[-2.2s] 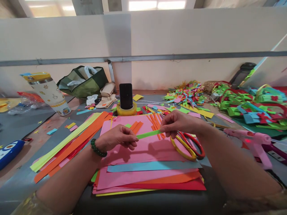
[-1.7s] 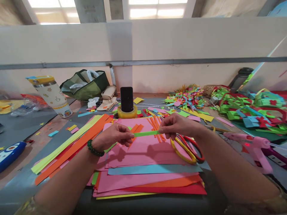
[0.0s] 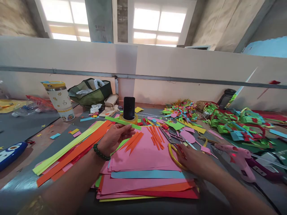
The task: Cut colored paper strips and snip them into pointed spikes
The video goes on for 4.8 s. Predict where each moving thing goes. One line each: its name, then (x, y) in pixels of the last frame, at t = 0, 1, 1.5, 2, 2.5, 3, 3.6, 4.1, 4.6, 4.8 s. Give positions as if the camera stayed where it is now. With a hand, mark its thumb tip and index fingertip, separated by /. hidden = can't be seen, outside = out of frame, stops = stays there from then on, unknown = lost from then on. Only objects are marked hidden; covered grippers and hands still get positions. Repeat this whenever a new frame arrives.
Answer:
green paper strip: (123, 122) (128, 128) (129, 130) (129, 129) (130, 129) (129, 129) (127, 126) (135, 124) (150, 136) (148, 136)
scissors with yellow and red handles: (174, 149) (169, 164) (168, 164) (168, 164) (167, 164) (171, 161) (173, 154) (178, 155) stops
left hand: (132, 124)/(131, 127) (141, 133)/(142, 138) (142, 134)/(142, 138) (142, 135)/(144, 140) (142, 135)/(144, 141) (142, 135)/(143, 142) (136, 136)/(135, 137) (141, 136)/(141, 132) (153, 154)/(149, 152) (150, 153)/(147, 152)
right hand: (176, 151)/(178, 150) (186, 201)/(168, 160) unknown

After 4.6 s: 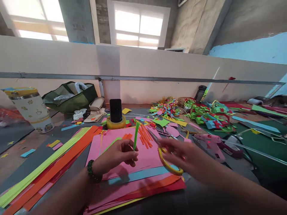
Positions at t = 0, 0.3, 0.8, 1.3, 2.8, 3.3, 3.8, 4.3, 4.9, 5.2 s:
green paper strip: (136, 136) (134, 137) (129, 153) (134, 145) (132, 147) stops
short blue paper strip: (70, 127) (70, 127) (70, 127) (70, 127) (70, 127) (75, 123) (82, 117) (134, 139) (124, 147) (124, 146)
left hand: (140, 153)/(138, 152) (138, 154)/(135, 153) (136, 146)/(136, 151) (130, 148)/(128, 146) unknown

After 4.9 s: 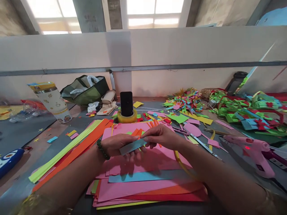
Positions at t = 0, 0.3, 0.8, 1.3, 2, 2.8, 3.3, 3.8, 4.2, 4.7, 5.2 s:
short blue paper strip: (133, 146) (134, 144) (140, 141) (139, 143) (141, 139) (141, 137) (141, 137) (143, 138) (143, 138) (142, 144) (144, 146)
left hand: (140, 137)/(145, 151) (141, 136)/(146, 155) (144, 142)/(147, 151) (140, 138)/(146, 141) (146, 141)/(147, 150) (150, 143)/(151, 146) (149, 138)/(151, 146) (146, 138)/(148, 147) (142, 136)/(142, 142) (146, 142)/(145, 148) (147, 145)/(147, 152)
right hand: (144, 140)/(140, 140) (145, 139)/(140, 137) (145, 136)/(146, 137) (142, 144)/(143, 145) (145, 135)/(143, 126) (144, 134)/(145, 126) (143, 134)/(145, 125) (144, 135)/(149, 136) (150, 142)/(142, 132) (144, 144)/(148, 145) (146, 144)/(149, 146)

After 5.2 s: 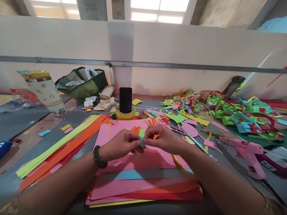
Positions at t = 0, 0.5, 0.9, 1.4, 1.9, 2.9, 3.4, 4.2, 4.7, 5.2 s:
scissors with yellow and red handles: (179, 162) (179, 162) (179, 162) (179, 162) (179, 162) (192, 150) (193, 159) (196, 182) (194, 180) (200, 153)
short blue paper strip: (143, 143) (142, 139) (143, 131) (143, 132) (143, 131) (138, 133) (143, 137) (148, 151) (148, 151) (145, 141)
left hand: (146, 142)/(145, 150) (145, 138)/(145, 144) (145, 134)/(147, 137) (147, 135)/(148, 138) (145, 132)/(144, 137) (142, 133)/(139, 134) (146, 139)/(148, 141) (151, 150)/(153, 155) (150, 151)/(151, 156) (147, 142)/(149, 144)
right hand: (144, 141)/(147, 144) (143, 138)/(145, 133) (142, 133)/(148, 135) (142, 134)/(150, 138) (141, 136)/(146, 141) (189, 151)/(187, 139) unknown

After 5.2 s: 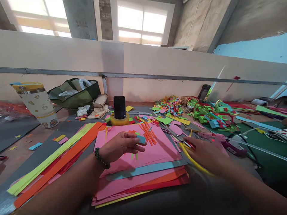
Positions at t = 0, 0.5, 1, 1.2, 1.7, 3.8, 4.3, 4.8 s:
scissors with yellow and red handles: (183, 145) (178, 156) (179, 159) (179, 159) (180, 159) (178, 158) (177, 144) (181, 139)
short blue paper strip: (141, 140) (141, 142) (143, 146) (143, 146) (143, 146) (143, 146) (139, 138) (139, 136)
left hand: (143, 139)/(144, 142) (143, 143)/(145, 145) (144, 147)/(146, 149) (145, 146)/(146, 149) (145, 148)/(147, 150) (145, 147)/(147, 150) (141, 137)/(144, 141) (140, 135)/(142, 138)
right hand: (183, 146)/(181, 143) (179, 173)/(170, 147) (183, 167)/(169, 150) (183, 165)/(170, 151) (181, 163)/(173, 153) (179, 162)/(170, 152) (176, 144)/(176, 143) (161, 137)/(160, 136)

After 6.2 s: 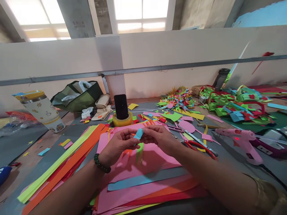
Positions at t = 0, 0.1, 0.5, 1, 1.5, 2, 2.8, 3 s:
short blue paper strip: (139, 134) (135, 138) (136, 143) (146, 126) (137, 137) (138, 142) (135, 142) (129, 146)
left hand: (140, 140)/(140, 133) (140, 140)/(141, 133) (141, 138)/(138, 146) (143, 140)/(144, 139) (138, 141)/(135, 148) (133, 145)/(131, 152) (132, 146)/(130, 155) (131, 136)/(134, 152)
right hand: (142, 129)/(139, 134) (143, 127)/(140, 132) (144, 142)/(135, 134) (143, 128)/(143, 133) (145, 128)/(147, 128) (141, 140)/(144, 142) (142, 140)/(135, 137) (141, 141)/(135, 138)

